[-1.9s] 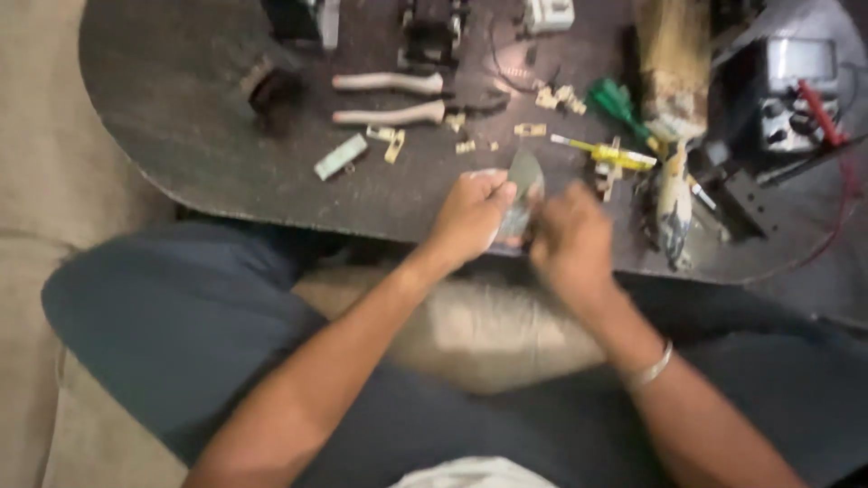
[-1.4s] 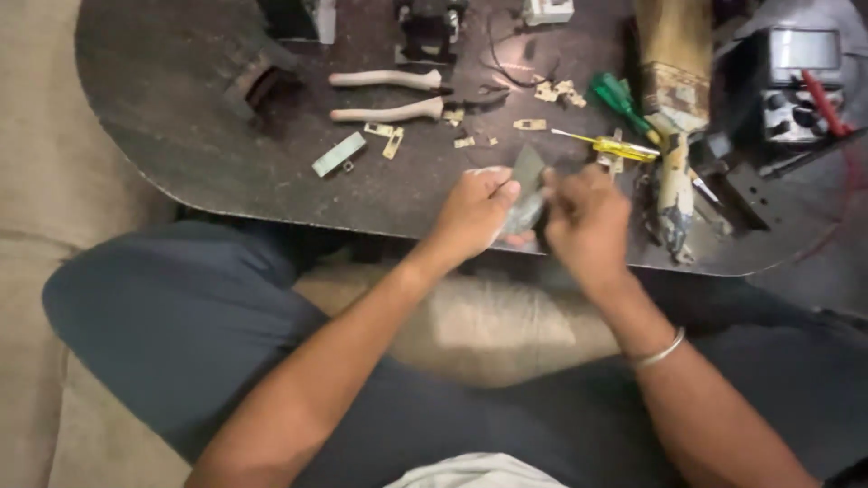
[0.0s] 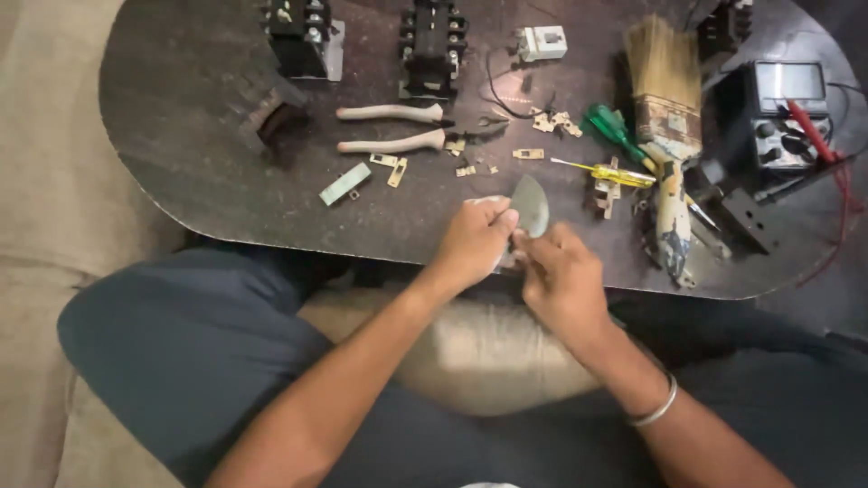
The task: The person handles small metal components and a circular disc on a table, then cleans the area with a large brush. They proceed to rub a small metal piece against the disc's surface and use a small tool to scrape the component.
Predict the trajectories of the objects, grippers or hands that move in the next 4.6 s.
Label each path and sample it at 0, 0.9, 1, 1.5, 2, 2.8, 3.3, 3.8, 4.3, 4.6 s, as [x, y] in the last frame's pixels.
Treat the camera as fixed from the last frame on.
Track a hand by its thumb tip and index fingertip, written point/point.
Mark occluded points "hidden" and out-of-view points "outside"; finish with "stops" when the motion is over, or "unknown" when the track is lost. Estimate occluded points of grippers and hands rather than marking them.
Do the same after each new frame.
grey abrasive disc with yellow label: [528, 210] [527, 209] [521, 210] [528, 244] [516, 247] [582, 232] [543, 254] [546, 261] [530, 260] [525, 270]
small bent metal contact piece: [517, 239] [553, 211] [552, 197] [559, 207] [537, 214] [490, 218] [509, 231] stops
left hand: [517, 206]/[515, 216] [512, 208]/[517, 221] [509, 203]/[520, 215] [517, 231]/[517, 217] [529, 219]/[526, 218] [498, 230]/[480, 217] [498, 242]/[514, 226] stops
right hand: [528, 258]/[518, 240] [563, 212]/[560, 211] [569, 214]/[563, 200] [580, 213]/[571, 207] [550, 228]/[544, 218] [577, 242]/[590, 220] [566, 307]/[546, 262] [541, 305]/[532, 242] [526, 304]/[525, 254] [517, 311]/[515, 263]

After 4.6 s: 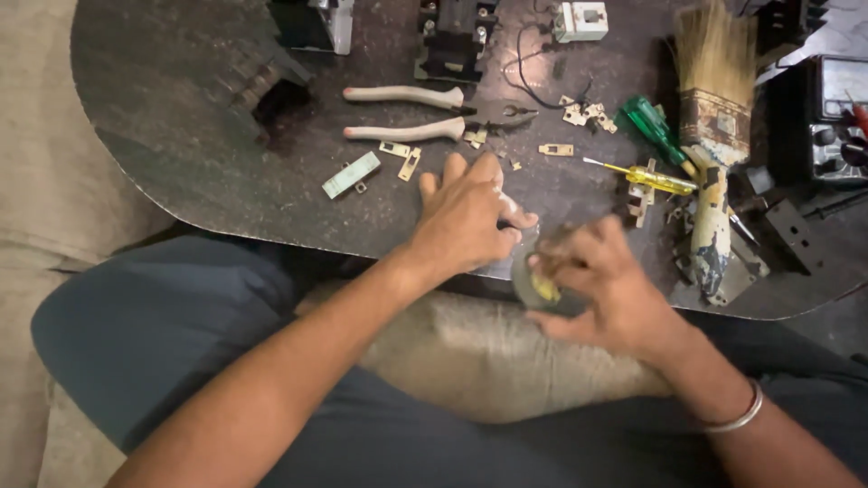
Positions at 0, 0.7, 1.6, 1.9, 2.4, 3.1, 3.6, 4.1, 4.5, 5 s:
grey abrasive disc with yellow label: [545, 278] [545, 279] [557, 265] [550, 267] [563, 310] [560, 305] [551, 309] [547, 311] [540, 316] [538, 316]
small bent metal contact piece: [532, 230] [531, 230] [532, 228] [533, 225] [532, 267] [530, 269] [534, 264] stops
left hand: [518, 238]/[531, 221] [522, 234]/[527, 222] [522, 233]/[530, 220] [522, 239]/[532, 226] [501, 285]/[530, 262] [504, 289]/[515, 274] stops
right hand: [534, 322]/[535, 269] [531, 319]/[535, 272] [542, 301]/[549, 253] [529, 304]/[543, 257] [539, 339]/[558, 283] [540, 343]/[548, 287] [536, 348]/[538, 301] [534, 352]/[540, 303] [525, 350]/[528, 300] [529, 357]/[530, 308]

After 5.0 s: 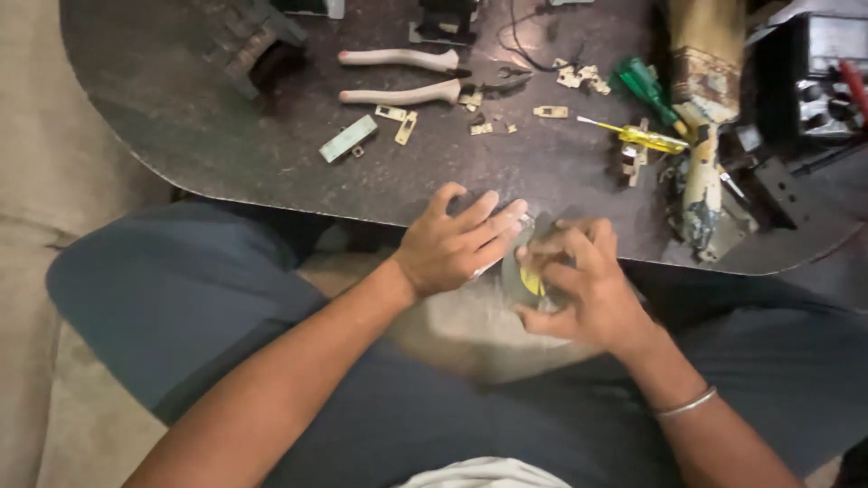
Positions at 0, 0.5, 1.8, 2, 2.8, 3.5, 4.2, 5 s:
grey abrasive disc with yellow label: [536, 271] [564, 249] [552, 263] [555, 262] [547, 259] [550, 247] [666, 215] [610, 222]
small bent metal contact piece: [525, 220] [527, 226] [531, 216] [531, 217] [526, 220] [524, 218] [534, 228] [544, 218]
left hand: [502, 243]/[513, 227] [507, 244]/[516, 228] [507, 241]/[512, 229] [507, 240]/[511, 228] [503, 240]/[508, 227] [501, 239]/[506, 226] [506, 239]/[514, 229] [513, 250]/[535, 223]
right hand: [527, 312]/[528, 264] [545, 279]/[560, 235] [543, 303]/[543, 250] [546, 301]/[544, 247] [536, 300]/[536, 248] [537, 284]/[542, 234] [710, 217]/[654, 192] [603, 236]/[635, 160]

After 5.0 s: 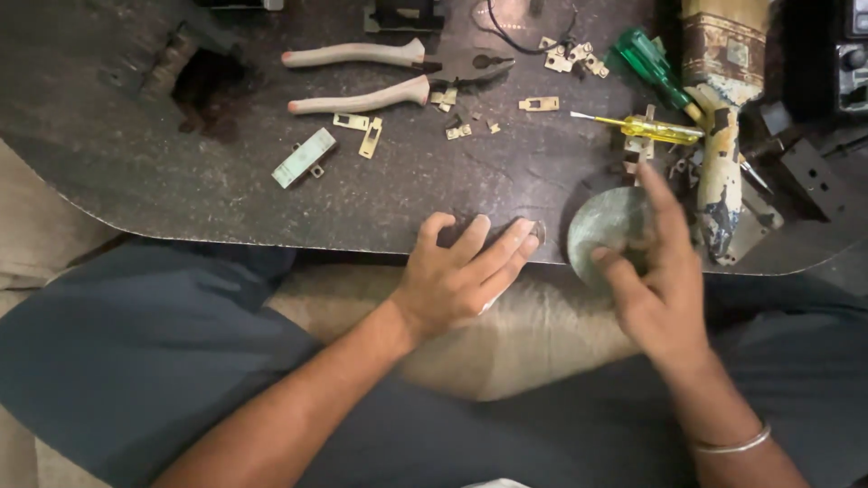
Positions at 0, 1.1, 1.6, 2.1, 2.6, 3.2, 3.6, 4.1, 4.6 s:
grey abrasive disc with yellow label: [613, 237] [579, 239] [582, 248] [575, 257] [581, 244] [576, 234] [567, 256] [574, 232] [553, 202]
right hand: [605, 253]/[642, 166] [566, 233]/[596, 178] [569, 253]/[567, 198] [564, 264]/[561, 209] [573, 252]/[584, 189] [567, 231]/[583, 183] [558, 257]/[564, 241] [566, 230]/[576, 225] [556, 210]/[565, 148]

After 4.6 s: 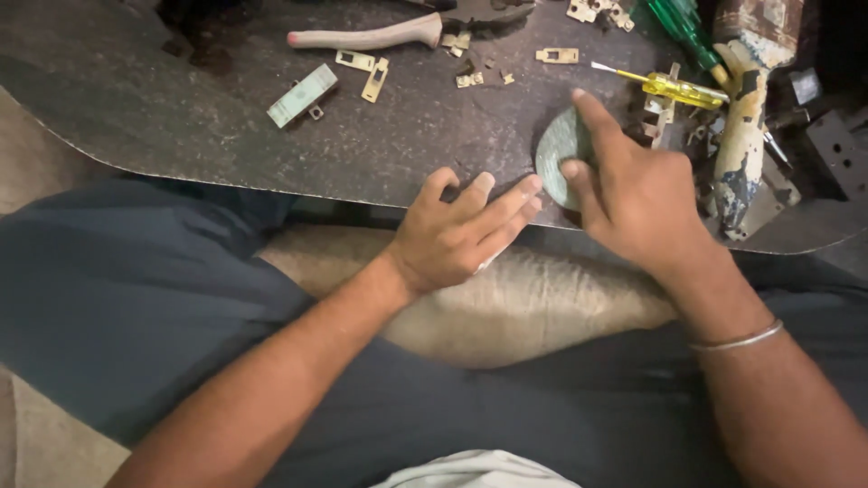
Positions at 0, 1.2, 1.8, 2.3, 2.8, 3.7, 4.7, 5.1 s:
grey abrasive disc with yellow label: [568, 157] [568, 171] [572, 166] [577, 140] [571, 162] [562, 148] [570, 163] [575, 162]
small bent metal contact piece: [538, 191] [536, 186] [538, 176] [541, 176] [537, 187] [534, 180] [541, 185] [541, 172]
right hand: [570, 166]/[585, 97] [575, 168]/[583, 107] [578, 167]/[589, 107] [584, 131]/[602, 80] [574, 158]/[592, 104] [571, 143]/[590, 93] [582, 155]/[604, 108] [584, 157]/[608, 104]

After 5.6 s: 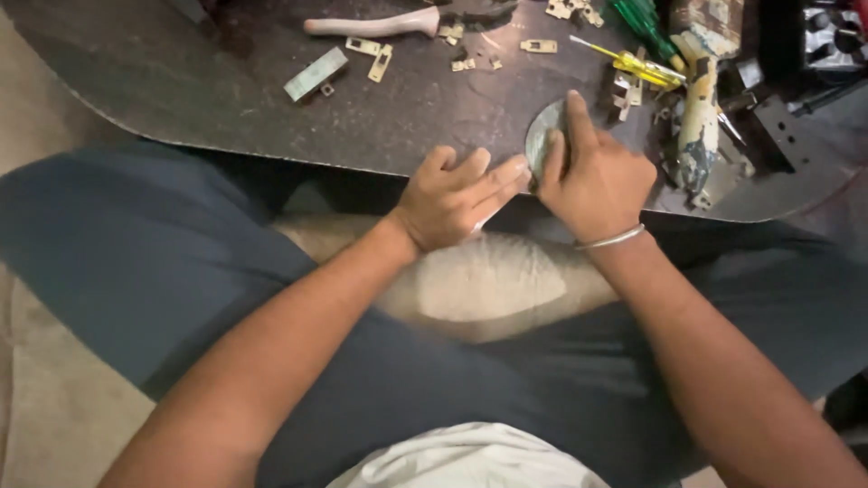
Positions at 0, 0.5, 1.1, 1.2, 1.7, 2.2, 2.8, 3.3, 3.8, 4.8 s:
grey abrasive disc with yellow label: [549, 141] [563, 174] [561, 169] [565, 131] [564, 169] [563, 160] [554, 153] [557, 154] [560, 162] [563, 155]
right hand: [557, 136]/[575, 95] [569, 167]/[584, 124] [568, 162]/[584, 117] [575, 125]/[589, 91] [568, 163]/[586, 121] [569, 153]/[585, 105] [561, 150]/[581, 103] [566, 146]/[582, 106] [567, 149]/[584, 106] [570, 141]/[588, 103]

